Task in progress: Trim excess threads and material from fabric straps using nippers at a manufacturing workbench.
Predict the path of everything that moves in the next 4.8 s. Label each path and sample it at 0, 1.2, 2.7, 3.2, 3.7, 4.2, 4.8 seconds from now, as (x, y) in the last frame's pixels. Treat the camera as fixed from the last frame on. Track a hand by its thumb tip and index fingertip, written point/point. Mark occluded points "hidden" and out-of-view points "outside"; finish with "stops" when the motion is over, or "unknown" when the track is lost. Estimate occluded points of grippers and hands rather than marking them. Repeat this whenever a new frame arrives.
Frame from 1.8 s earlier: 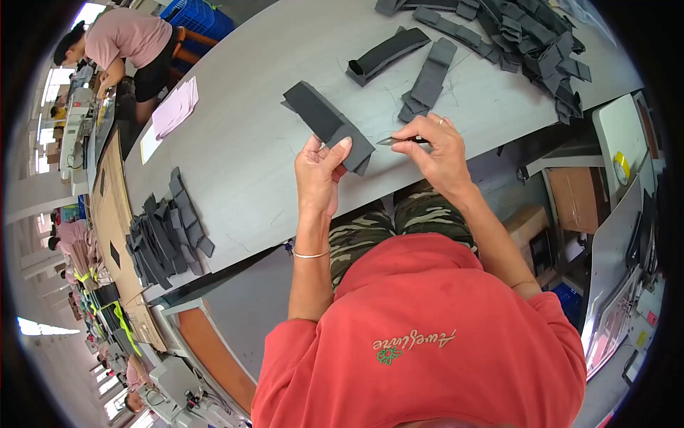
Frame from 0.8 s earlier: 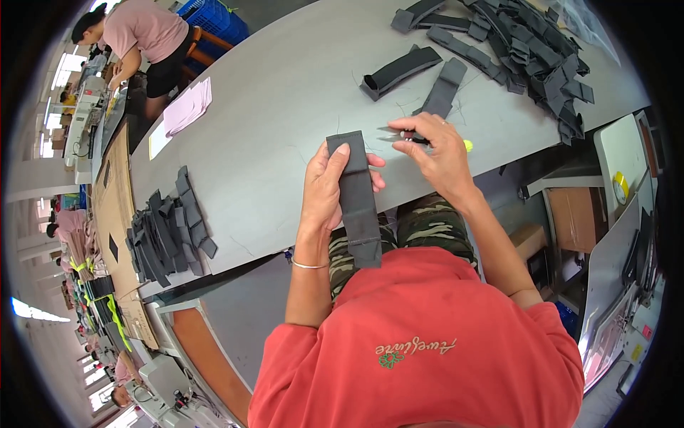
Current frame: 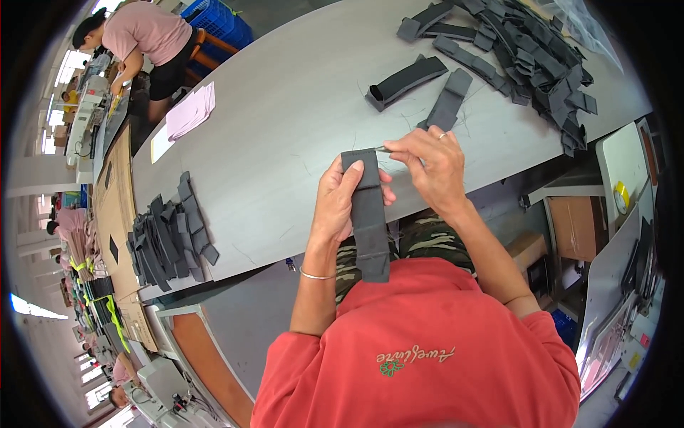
dark gray fabric strap: (368, 215) (373, 219) (385, 221) (383, 215) (388, 218) (389, 216) (391, 221)
thread nippers with neon yellow cord: (399, 152) (396, 160) (402, 192) (400, 188) (387, 198) (394, 172) (391, 196)
left hand: (357, 159)/(369, 161) (371, 170)/(383, 167) (344, 165)/(364, 169) (351, 163)/(364, 166) (366, 166)/(371, 163) (366, 163)/(374, 160) (373, 166)/(378, 163)
right hand: (397, 154)/(391, 144) (390, 163)/(385, 158) (402, 193)/(399, 186) (399, 189)/(398, 180) (386, 199)/(380, 192) (389, 182)/(386, 161) (390, 197)/(390, 192)

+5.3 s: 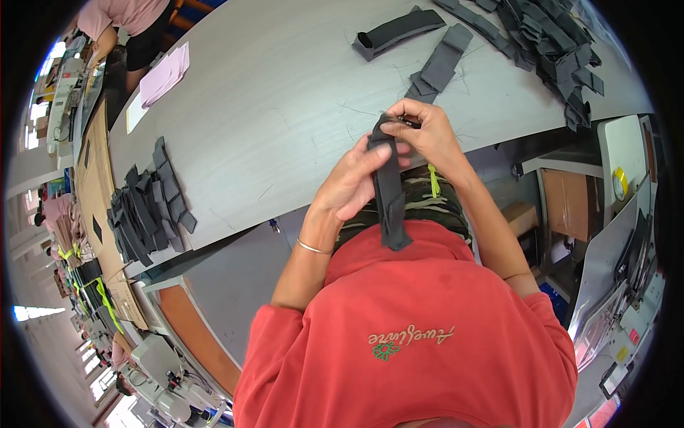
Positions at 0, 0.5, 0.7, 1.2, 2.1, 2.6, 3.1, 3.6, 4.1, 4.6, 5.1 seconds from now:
dark gray fabric strap: (388, 182) (366, 162) (357, 146) (343, 108) (339, 122) (359, 116) (344, 119) (340, 117) (343, 119) (339, 120) (345, 121)
thread nippers with neon yellow cord: (404, 121) (425, 122) (408, 127) (415, 130) (381, 140) (423, 77) (370, 133) (399, 101) (379, 116) (395, 119) (405, 104)
left hand: (380, 140)/(393, 136) (364, 144)/(363, 128) (356, 137)/(345, 114) (322, 121)/(296, 112) (373, 144)/(368, 127) (348, 145)/(340, 140) (347, 137)/(337, 126) (345, 134)/(336, 121) (348, 137)/(343, 123) (331, 126)/(329, 115) (337, 126)/(336, 117)
right hand: (382, 131)/(383, 125) (399, 129)/(384, 121) (373, 141)/(369, 128) (382, 135)/(394, 133) (380, 133)/(343, 119) (386, 82)/(405, 99) (368, 125)/(349, 108) (383, 108)/(384, 89) (382, 116)/(373, 108) (390, 122)/(386, 109) (391, 112)/(390, 100)

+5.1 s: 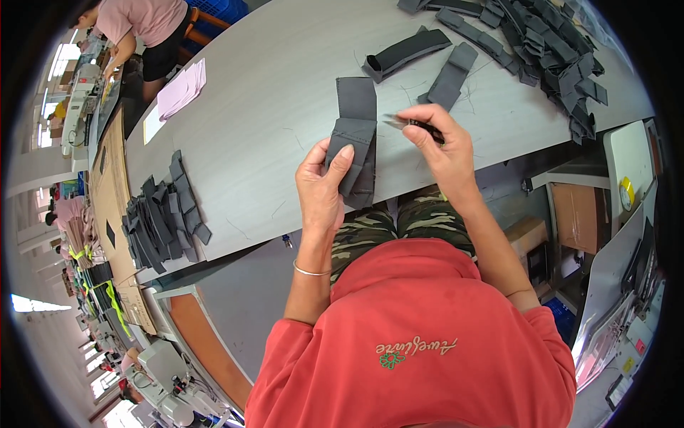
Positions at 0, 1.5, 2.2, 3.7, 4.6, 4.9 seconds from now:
dark gray fabric strap: (356, 142) (357, 130) (347, 125) (329, 135) (334, 141) (323, 134)
thread nippers with neon yellow cord: (413, 126) (390, 174) (401, 143) (403, 142) (379, 145) (398, 137)
left hand: (348, 147)/(348, 139) (363, 148)/(351, 133) (356, 154)/(348, 141) (350, 149)/(319, 121) (368, 164)/(326, 135) (337, 139)/(310, 115)
right hand: (399, 134)/(399, 122) (384, 175)/(371, 160) (391, 147)/(392, 137) (399, 145)/(398, 138) (379, 146)/(382, 145) (402, 138)/(392, 133)

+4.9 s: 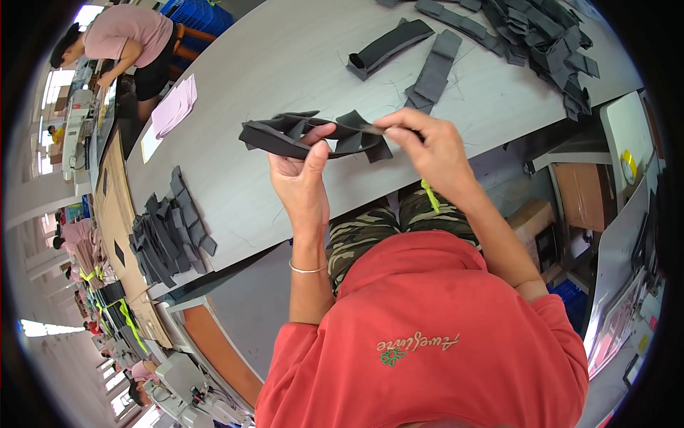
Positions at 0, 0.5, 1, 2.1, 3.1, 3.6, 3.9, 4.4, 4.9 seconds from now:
dark gray fabric strap: (310, 137) (330, 150) (356, 170) (342, 162) (337, 156) (336, 152) (342, 148) (346, 150) (347, 152)
thread nippers with neon yellow cord: (387, 132) (381, 152) (382, 129) (388, 147) (385, 159) (383, 148) (372, 147) (365, 149) (383, 138)
left hand: (324, 141)/(296, 120) (331, 140)/(306, 130) (355, 150)/(338, 129) (328, 149)/(337, 153) (320, 162)/(337, 150) (341, 149)/(321, 119) (355, 153)/(323, 112) (362, 156)/(336, 114) (354, 161)/(335, 114)
right hand: (391, 133)/(381, 129) (372, 165)/(368, 144) (376, 137)/(372, 122) (385, 153)/(379, 142) (380, 163)/(379, 157) (380, 152)/(380, 144) (374, 148)/(372, 140) (365, 150)/(368, 144) (375, 139)/(377, 134)

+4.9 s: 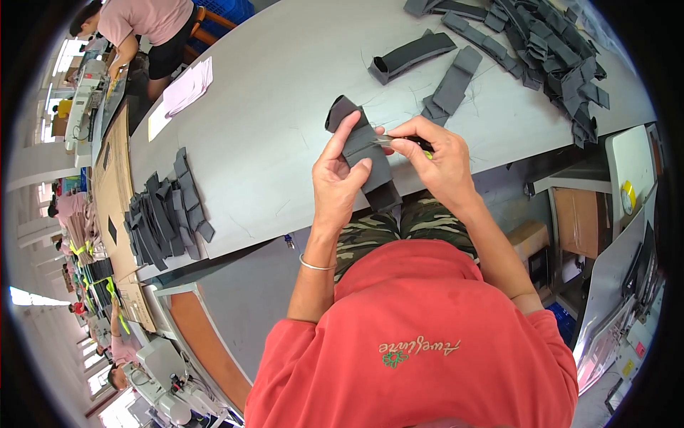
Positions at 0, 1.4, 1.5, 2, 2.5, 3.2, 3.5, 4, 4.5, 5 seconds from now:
dark gray fabric strap: (363, 152) (371, 179) (373, 185) (388, 218) (399, 210) (395, 208) (393, 210) (392, 213) (375, 207) (377, 203)
thread nippers with neon yellow cord: (401, 142) (414, 152) (429, 151) (411, 194) (433, 172) (428, 211) (418, 188) (412, 196) (416, 188) (413, 188)
left hand: (369, 161)/(356, 113) (366, 194)/(379, 141) (368, 202)/(382, 149) (387, 224)/(377, 199) (401, 227)/(393, 188) (384, 188)/(392, 198) (381, 194)/(386, 202) (380, 197)/(385, 206) (361, 193)/(367, 210) (359, 191)/(370, 207)
right hand: (394, 142)/(395, 138) (399, 153)/(402, 157) (411, 154)/(415, 160) (398, 201)/(397, 176) (405, 181)/(403, 176) (426, 212)/(412, 194) (427, 188)/(413, 182) (416, 194)/(402, 189) (419, 190)/(413, 182) (412, 194)/(411, 184)

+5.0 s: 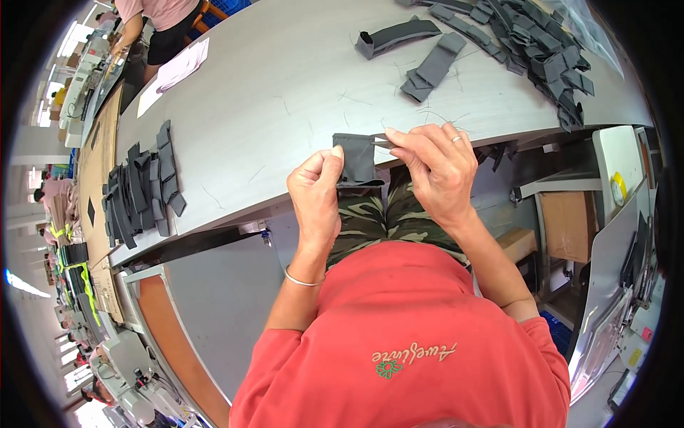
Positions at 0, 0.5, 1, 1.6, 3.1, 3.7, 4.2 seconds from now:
dark gray fabric strap: (355, 162) (354, 164) (334, 144) (332, 144) (365, 129) (362, 131) (357, 131)
thread nippers with neon yellow cord: (393, 141) (393, 144) (398, 155) (392, 160) (388, 187) (411, 152) (398, 139)
left hand: (336, 148)/(348, 166) (334, 150)/(345, 165) (345, 163)/(328, 157) (343, 158)/(329, 157) (342, 147)/(349, 144) (346, 153)/(348, 140) (355, 156)/(351, 142)
right hand: (393, 150)/(392, 135) (399, 147)/(391, 138) (397, 163)/(389, 152) (393, 163)/(386, 153) (386, 184)/(369, 176) (395, 162)/(389, 143) (396, 144)/(392, 130)

